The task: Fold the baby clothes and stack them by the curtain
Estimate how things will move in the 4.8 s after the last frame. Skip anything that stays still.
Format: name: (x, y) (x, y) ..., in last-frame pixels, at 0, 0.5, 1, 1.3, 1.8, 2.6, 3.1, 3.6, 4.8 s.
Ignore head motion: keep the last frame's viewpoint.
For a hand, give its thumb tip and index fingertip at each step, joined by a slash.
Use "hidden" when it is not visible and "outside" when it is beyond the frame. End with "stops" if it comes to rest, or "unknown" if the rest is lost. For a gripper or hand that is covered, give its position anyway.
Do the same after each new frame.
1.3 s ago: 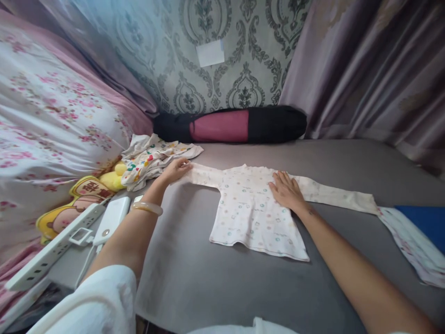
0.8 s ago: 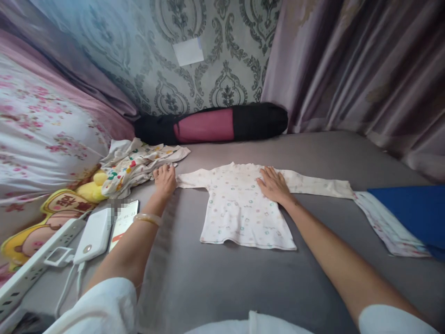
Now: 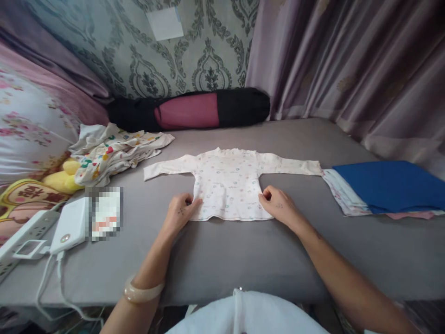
left hand: (201, 200)/(194, 206) (196, 200)/(196, 196) (202, 174)/(197, 173) (199, 175)/(198, 173) (210, 179)/(211, 174) (227, 194)/(228, 182) (240, 200)/(230, 185) (235, 196)/(217, 179) (233, 195)/(215, 180)
right hand: (262, 196)/(266, 201) (264, 200)/(260, 200) (260, 174)/(262, 170) (259, 173)/(256, 172) (245, 180)/(242, 176) (234, 187)/(232, 175) (235, 159)/(237, 152) (240, 151)/(237, 149) (220, 156)/(216, 150)

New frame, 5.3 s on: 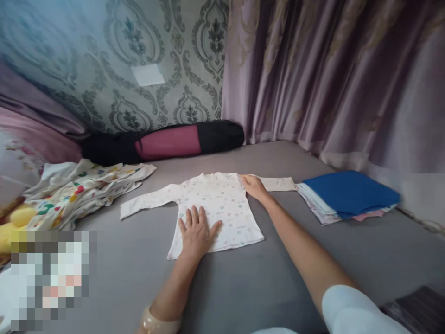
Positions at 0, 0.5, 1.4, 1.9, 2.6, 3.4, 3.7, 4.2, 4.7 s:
left hand: (218, 223)/(201, 208) (220, 222)/(219, 207) (243, 188)/(241, 180) (243, 188)/(238, 179) (244, 191)/(239, 176) (211, 179)/(211, 180) (200, 179)/(202, 181) (201, 193)/(197, 183) (195, 183)/(193, 172)
right hand: (243, 179)/(238, 179) (262, 184)/(259, 180) (277, 182)/(279, 180) unknown

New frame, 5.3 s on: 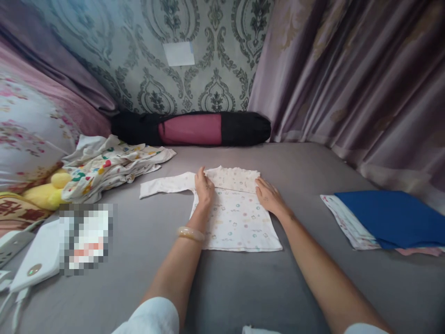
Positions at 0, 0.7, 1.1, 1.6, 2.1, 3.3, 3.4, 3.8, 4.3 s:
left hand: (206, 179)/(205, 167) (215, 185)/(218, 180) (213, 185)/(218, 185) (218, 182)/(218, 176) (220, 184)/(217, 178) (194, 173)/(197, 168) (187, 173)/(189, 167) (171, 173)/(171, 169) unknown
right hand: (258, 188)/(255, 180) (222, 184)/(226, 175) (240, 182)/(248, 174) (243, 175)/(250, 169) (244, 176)/(251, 169) (211, 175)/(218, 167) (210, 175)/(218, 168) (211, 175)/(218, 168) (198, 181)/(203, 172)

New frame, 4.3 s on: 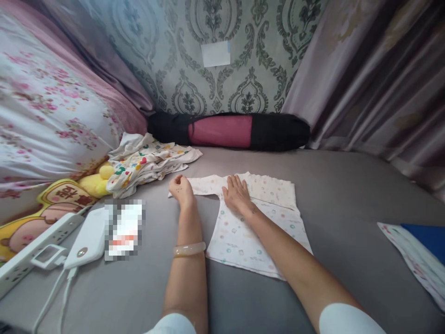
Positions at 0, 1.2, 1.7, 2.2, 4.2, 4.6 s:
right hand: (224, 186)/(229, 176) (227, 188)/(228, 179) (222, 189)/(227, 178) (239, 180)/(235, 174) (292, 177)/(286, 173) (256, 196)/(253, 183)

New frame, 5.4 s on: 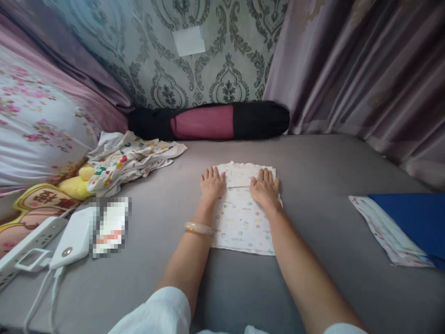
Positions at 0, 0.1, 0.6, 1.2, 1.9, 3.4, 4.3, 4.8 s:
white patterned long-sleeve baby shirt: (243, 206) (243, 206) (243, 206) (243, 206) (243, 206) (242, 207) (243, 212) (244, 223)
left hand: (223, 174)/(216, 168) (221, 174)/(213, 168) (236, 176)/(233, 167) (233, 176)/(228, 168) (226, 174)/(218, 168) (200, 228)/(193, 226) (200, 236)/(201, 232) (197, 250)/(196, 245)
right hand: (255, 178)/(261, 170) (256, 178)/(263, 170) (243, 178)/(245, 169) (247, 178)/(250, 168) (257, 176)/(264, 169) (285, 234)/(289, 230) (292, 244)/(286, 240) (302, 259)/(297, 254)

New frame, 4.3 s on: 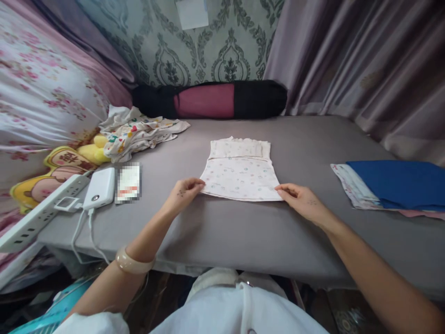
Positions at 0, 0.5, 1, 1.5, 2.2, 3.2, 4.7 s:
white patterned long-sleeve baby shirt: (240, 171) (241, 176) (241, 162) (241, 158) stops
left hand: (205, 185)/(205, 186) (203, 191)/(202, 191) (207, 156)/(208, 156) (215, 142)/(215, 144) (217, 141)/(213, 142) (237, 154)/(237, 147) (228, 150)/(220, 144)
right hand: (277, 191)/(274, 191) (284, 195)/(281, 198) (291, 162)/(281, 158) (281, 147)/(269, 143) (275, 144)/(269, 142) (240, 154)/(239, 146) (255, 151)/(263, 145)

